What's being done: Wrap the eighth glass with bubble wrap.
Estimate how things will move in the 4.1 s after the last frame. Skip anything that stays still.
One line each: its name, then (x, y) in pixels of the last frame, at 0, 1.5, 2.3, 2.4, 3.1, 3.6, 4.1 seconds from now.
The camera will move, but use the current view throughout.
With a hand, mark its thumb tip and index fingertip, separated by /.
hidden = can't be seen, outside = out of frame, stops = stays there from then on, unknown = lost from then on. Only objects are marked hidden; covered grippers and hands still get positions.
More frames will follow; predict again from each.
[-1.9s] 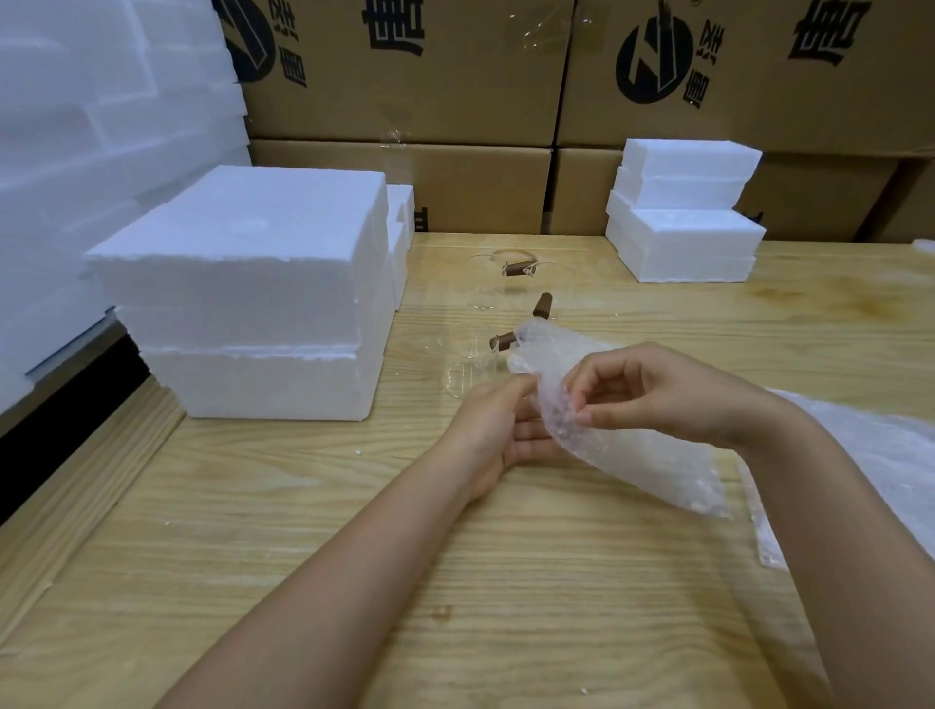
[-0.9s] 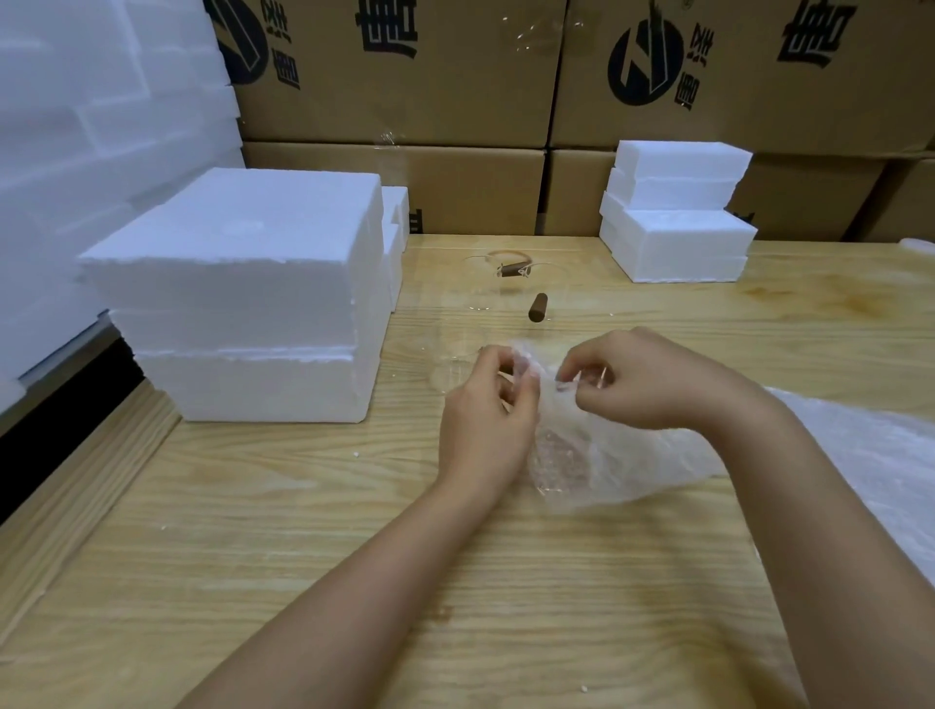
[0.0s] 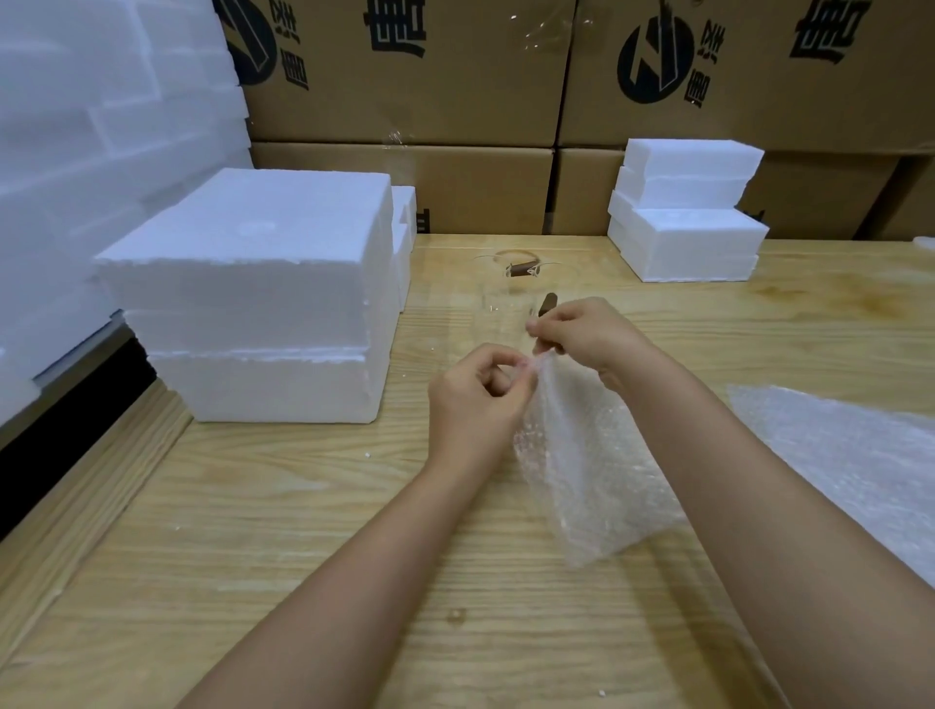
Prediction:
bubble wrap pouch: (592, 460) (530, 400) (526, 389) (534, 382) (563, 338) (530, 324) (528, 324)
glass cup with wooden handle: (523, 345) (543, 292) (518, 350) (519, 347) (568, 363) (526, 339) (524, 343)
left hand: (535, 364)/(531, 366) (502, 315)/(505, 319) (485, 283)/(489, 297) (498, 275)/(505, 291) (498, 323)/(518, 311) (539, 333)/(518, 312) (483, 317)/(526, 309)
right hand: (523, 320)/(527, 340) (586, 318)/(561, 316) (561, 349)/(558, 357) (558, 344)/(566, 353) (617, 340)/(604, 333) (532, 343)/(530, 344) (526, 363)/(524, 370)

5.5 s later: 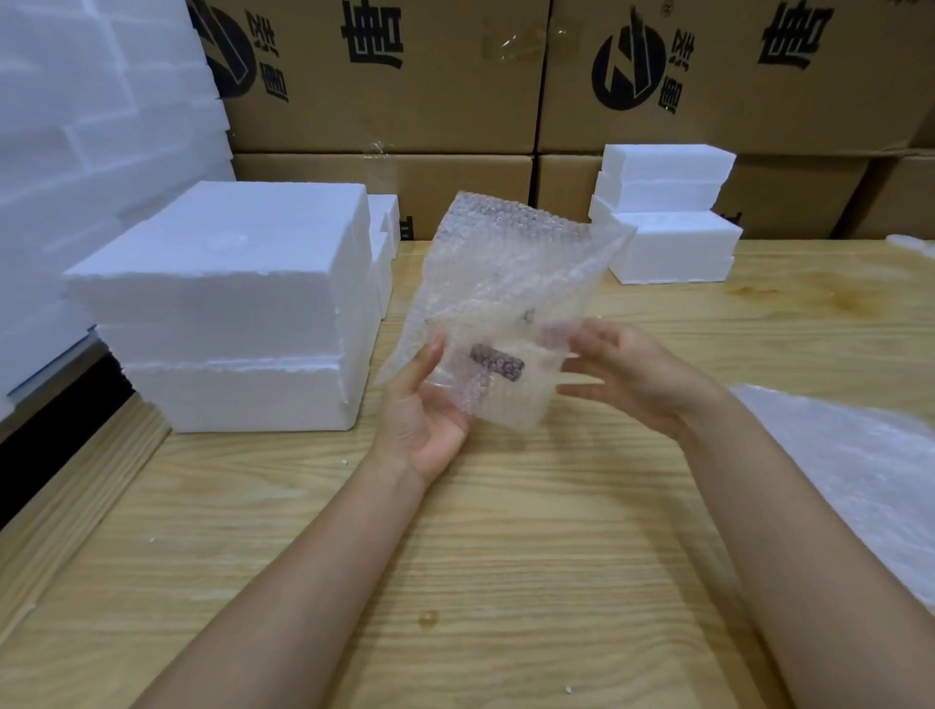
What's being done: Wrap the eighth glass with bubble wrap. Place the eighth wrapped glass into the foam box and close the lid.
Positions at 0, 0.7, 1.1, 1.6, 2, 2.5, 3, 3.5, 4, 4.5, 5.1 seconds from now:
bubble wrap pouch: (500, 304) (522, 338) (543, 387) (520, 401) (505, 395) (505, 402) (534, 392) (499, 377) (483, 362) stops
glass cup with wooden handle: (479, 355) (520, 382) (531, 404) (519, 401) (503, 399) (501, 399) (528, 392) (492, 377) (476, 363) stops
left hand: (464, 343)/(478, 319) (513, 402)/(498, 338) (521, 433)/(537, 358) (498, 388)/(533, 318) (480, 386)/(506, 322) (476, 390)/(505, 347) (553, 424)/(534, 349) (513, 402)/(467, 356) (496, 383)/(449, 334) (500, 380)/(448, 329) (498, 380)/(454, 336)
right hand: (541, 341)/(535, 331) (533, 337)/(533, 332) (538, 395)/(514, 395) (521, 378)/(503, 349) (474, 423)/(476, 348) (499, 391)/(484, 363) (532, 386)/(518, 376) (527, 356)/(523, 357) (625, 267)/(682, 232) (629, 274)/(656, 237) (637, 282)/(648, 253)

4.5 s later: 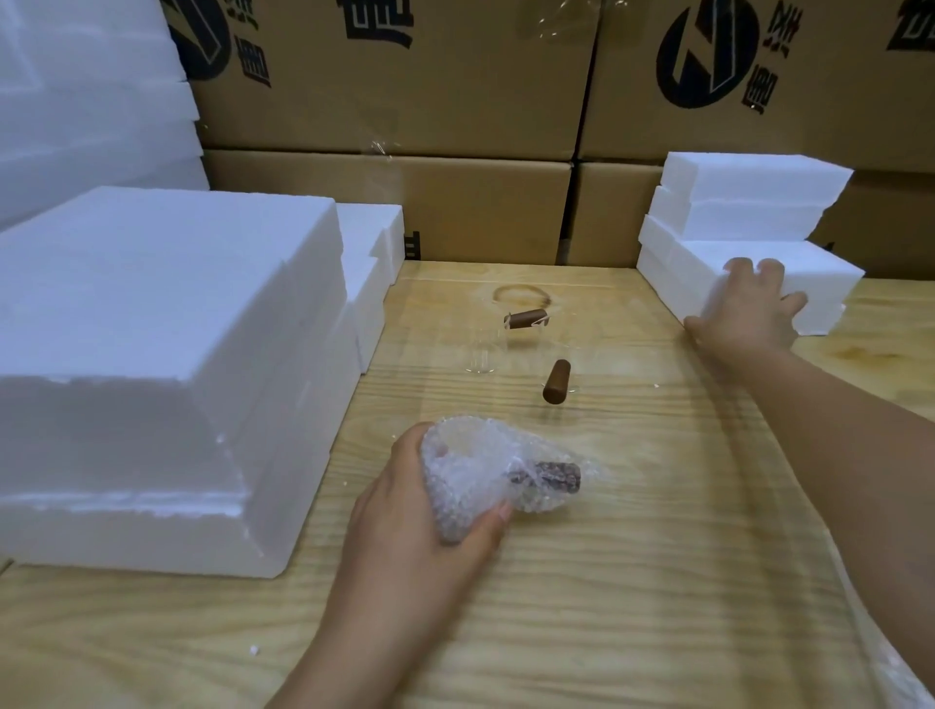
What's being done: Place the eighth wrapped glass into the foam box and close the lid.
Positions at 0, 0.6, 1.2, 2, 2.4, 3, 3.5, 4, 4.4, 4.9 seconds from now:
bubble wrap pouch: (489, 472) (488, 475) (490, 473) (476, 470) (455, 475) (463, 474) (454, 477) (550, 528) (594, 656) (556, 626)
glass cup with wooden handle: (478, 474) (475, 474) (477, 473) (463, 463) (443, 467) (447, 466) (444, 470) (534, 510) (576, 636) (541, 610)
white foam box half: (760, 273) (778, 295) (743, 399) (729, 536) outside outside hidden hidden hidden hidden
white foam box half: (812, 317) (812, 317) (739, 309) hidden hidden hidden hidden hidden hidden hidden
left hand: (513, 510)/(441, 414) (511, 504)/(450, 423) (512, 501)/(446, 420) (499, 487)/(421, 413) (475, 488)/(389, 417) (455, 509)/(385, 388) (448, 503)/(418, 393) (520, 460)/(512, 396) (534, 655)/(513, 580) (493, 631)/(480, 595)
right hand: (692, 322)/(732, 276) (712, 341)/(731, 303) (708, 310)/(730, 278) (683, 408)/(672, 382) (683, 495)/(625, 426) (591, 520)/(560, 516) (529, 473)/(519, 441) (645, 457)/(626, 458) (686, 584)/(674, 563) (635, 611)/(621, 566)

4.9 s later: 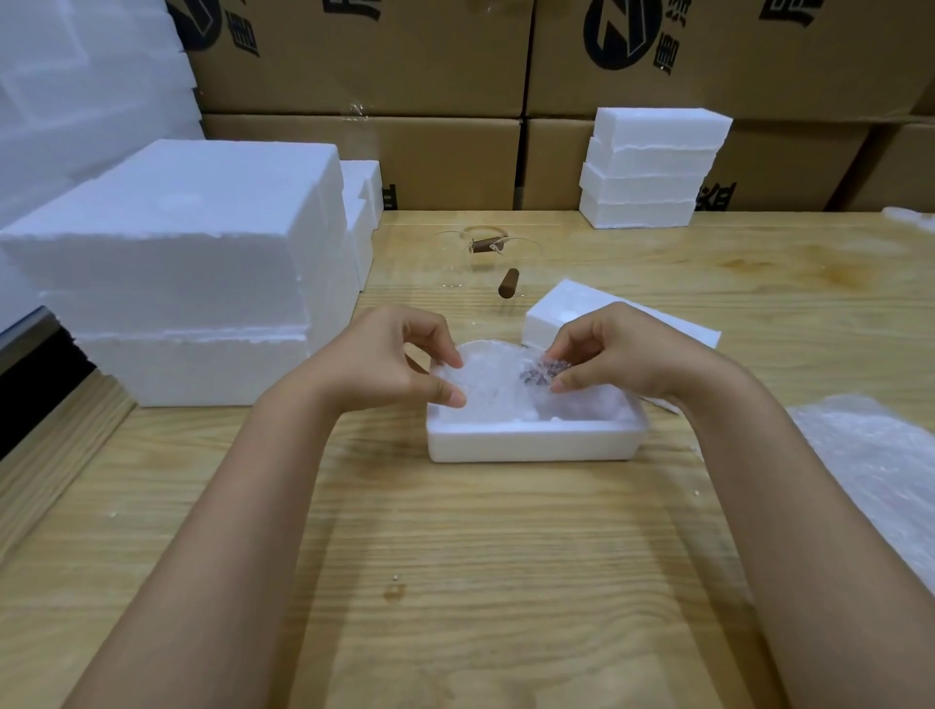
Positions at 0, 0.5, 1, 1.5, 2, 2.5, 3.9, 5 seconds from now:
white foam box half: (538, 418) (538, 418) (538, 418) (538, 418) (538, 418) (538, 418) (538, 418) (465, 179)
white foam box half: (614, 329) (601, 332) (607, 328) (615, 323) (572, 168) (537, 286) (538, 364) (494, 54)
left hand: (465, 401)/(456, 375) (500, 417)/(509, 310) (501, 405)/(500, 292) (496, 333)/(490, 287) (435, 223)/(459, 231) (432, 272)/(439, 277) (454, 339)/(449, 321) (377, 8)/(347, 11)
right hand: (552, 394)/(544, 372) (603, 322)/(599, 309) (584, 341)/(595, 330) (607, 319)/(616, 330) (589, 231)/(581, 196) (651, 225)/(607, 273) (633, 351)/(594, 319) (658, 62)/(625, 71)

